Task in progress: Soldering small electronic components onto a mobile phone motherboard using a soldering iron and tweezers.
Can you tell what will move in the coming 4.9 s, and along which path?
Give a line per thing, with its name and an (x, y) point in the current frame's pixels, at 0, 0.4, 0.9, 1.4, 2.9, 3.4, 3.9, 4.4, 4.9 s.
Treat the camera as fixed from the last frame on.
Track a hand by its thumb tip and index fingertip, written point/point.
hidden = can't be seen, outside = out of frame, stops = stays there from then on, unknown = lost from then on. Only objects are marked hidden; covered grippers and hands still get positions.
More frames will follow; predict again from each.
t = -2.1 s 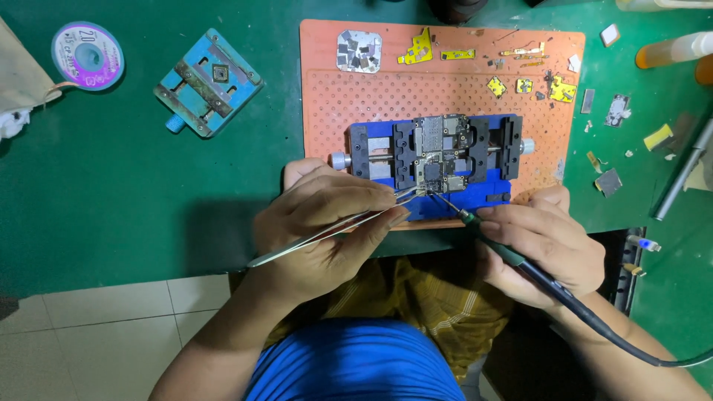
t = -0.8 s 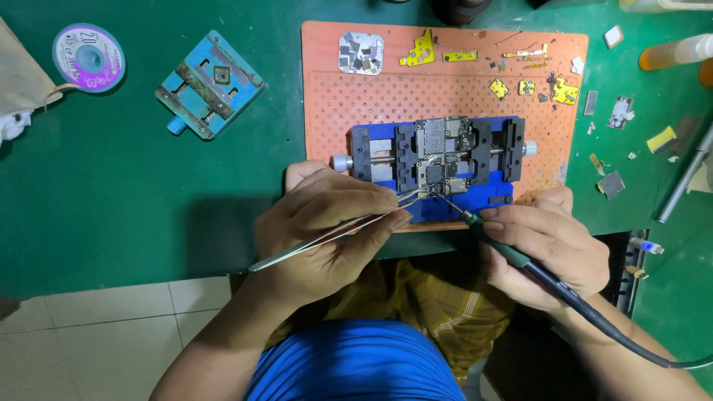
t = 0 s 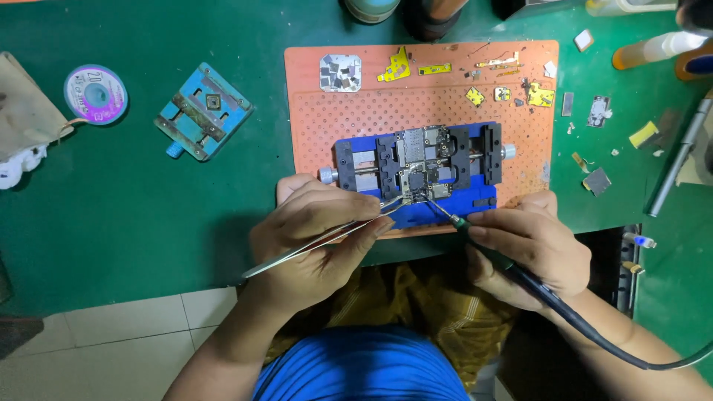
green and black soldering iron: (508, 265) (508, 264) (544, 258) (594, 287) outside outside (598, 291) (508, 277) (493, 281)
metal tweezers: (322, 239) (321, 239) (328, 242) (340, 264) (383, 288) (646, 155) (621, 133) stops
blue PCB holder with clamped phone motherboard: (418, 176) (418, 176) (418, 176) (418, 176) (418, 176) (418, 176) (435, 188) (427, 182) (434, 182)
left hand: (385, 223)/(374, 214) (389, 222)/(377, 213) (394, 231)/(387, 221) (422, 267)/(415, 268) (493, 299)/(487, 287) (639, 137)/(635, 173) (507, 219)/(474, 221) (384, 244)/(419, 122) (365, 226)/(430, 129)
right hand: (466, 252)/(474, 236) (465, 247)/(469, 234) (507, 257)/(514, 232) (573, 283)/(558, 249) outside unknown

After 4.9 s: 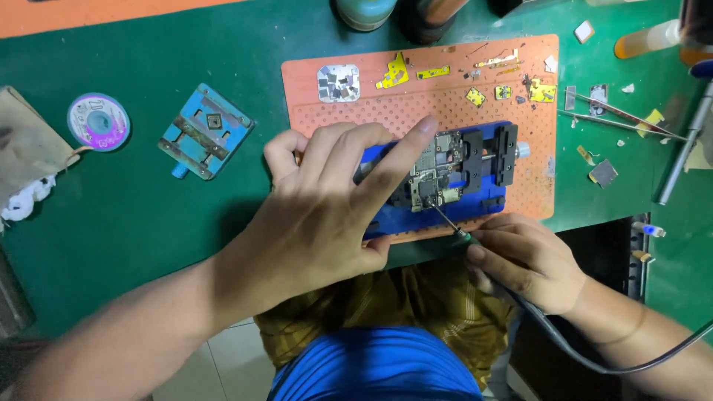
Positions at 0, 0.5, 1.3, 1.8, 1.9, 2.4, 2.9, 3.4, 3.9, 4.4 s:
green and black soldering iron: (498, 275) (491, 277) (488, 270) (488, 268) (488, 268) (490, 267) (485, 271) stops
left hand: (368, 228)/(427, 132) (410, 251)/(401, 117) (415, 229)/(401, 124) (399, 216)/(399, 126) (403, 218)/(400, 128) (394, 208)/(401, 126) (412, 248)/(404, 121) (421, 251)/(402, 119) (423, 250)/(404, 118) (417, 248)/(402, 119)
right hand: (473, 266)/(474, 251) (467, 266)/(466, 247) (463, 257)/(461, 244) stops

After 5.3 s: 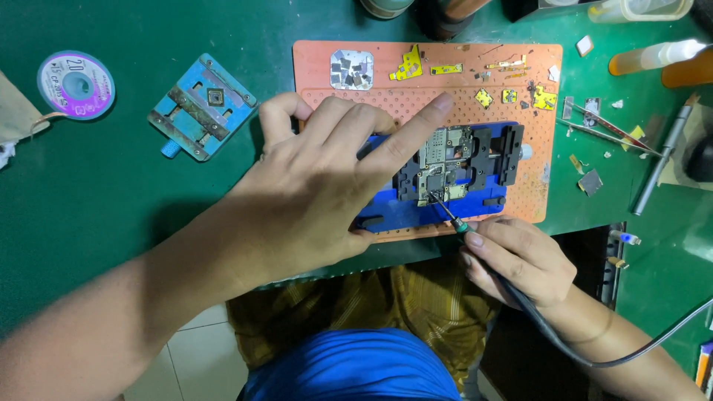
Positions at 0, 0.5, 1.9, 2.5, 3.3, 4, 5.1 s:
green and black soldering iron: (491, 267) (492, 267) (495, 272) (512, 276) (541, 304) (555, 314) (560, 261)
blue PCB holder with clamped phone motherboard: (435, 177) (435, 177) (435, 177) (439, 176) (433, 202) (433, 208) (427, 190)
left hand: (430, 235)/(441, 106) (417, 234)/(439, 106) (399, 232)/(439, 100) (431, 238)/(451, 105) (417, 297)/(445, 164) (345, 278)/(494, 146) (384, 285)/(448, 131)
right hand: (465, 254)/(471, 237) (465, 255)/(473, 238) (470, 261)/(475, 242) (483, 271)/(490, 250) (506, 291)/(521, 275) (526, 299)/(541, 280) (524, 253)/(519, 222)

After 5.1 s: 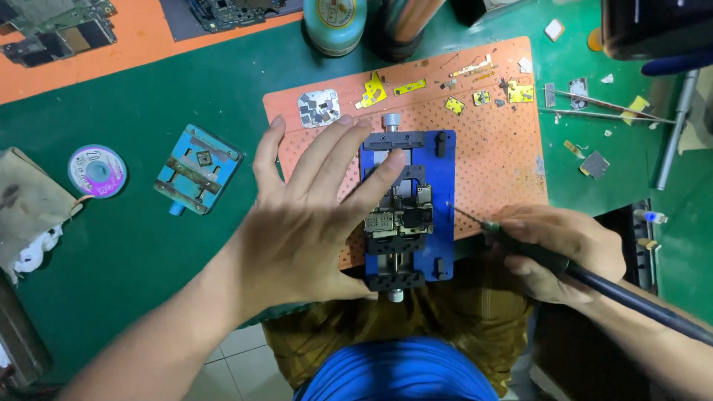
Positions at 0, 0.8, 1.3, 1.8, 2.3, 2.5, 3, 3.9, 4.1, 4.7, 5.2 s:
green and black soldering iron: (554, 262) (526, 261) (518, 257) (517, 256) (517, 259) (515, 259) (514, 260) (513, 260) (511, 261) (510, 259) (522, 255)
blue PCB holder with clamped phone motherboard: (408, 208) (398, 206) stops
left hand: (380, 305)/(397, 160) (361, 293)/(342, 134) (324, 217)/(289, 212) (319, 215)/(292, 221) (318, 212)/(289, 222) (321, 213)/(294, 221) (319, 213)/(290, 222) (321, 214)/(290, 225) (319, 215)/(291, 225) (322, 219)/(294, 222) (323, 219)/(292, 219)
right hand: (515, 257)/(509, 225) (489, 249)/(491, 229) (481, 248)/(484, 229) (481, 249)/(484, 228) (480, 249)/(483, 228) (479, 249)/(481, 230) (477, 249)/(480, 229) (475, 246)/(478, 229) (474, 247)/(478, 229) (471, 247)/(475, 229) (479, 245)/(482, 227)

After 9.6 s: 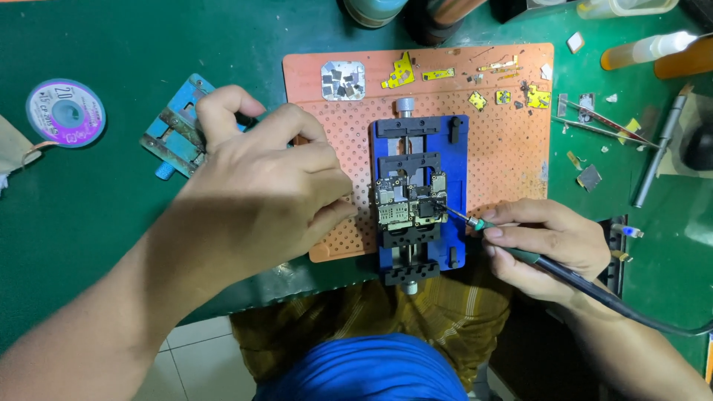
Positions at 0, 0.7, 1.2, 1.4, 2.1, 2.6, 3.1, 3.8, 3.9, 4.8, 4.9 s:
green and black soldering iron: (529, 257) (554, 238) (553, 240) (548, 239) (540, 239) (543, 238) (590, 240) (594, 291) (569, 298) (500, 293) (498, 293)
blue PCB holder with clamped phone motherboard: (419, 197) (419, 197) (429, 200) (431, 199) (427, 198) (427, 198) (449, 215) (451, 227) (452, 217) (426, 201) (424, 202)
left hand: (348, 200)/(312, 200) (350, 205)/(312, 203) (376, 297)/(369, 190) (381, 286)/(370, 184) (372, 279)/(365, 176) (368, 276)/(366, 177) (511, 352)/(417, 252) (412, 307)/(405, 185) (394, 298)/(423, 161) (393, 252)/(352, 176) (393, 252)/(350, 175)
right hand: (488, 249)/(491, 234) (509, 239)/(518, 221) (510, 242)/(520, 221) (505, 245)/(516, 223) (500, 241)/(506, 220) (501, 238)/(509, 218) (552, 238)/(558, 213) (551, 283)/(565, 258) (522, 285)/(537, 262) (470, 277)/(472, 263) (468, 276)/(469, 263)

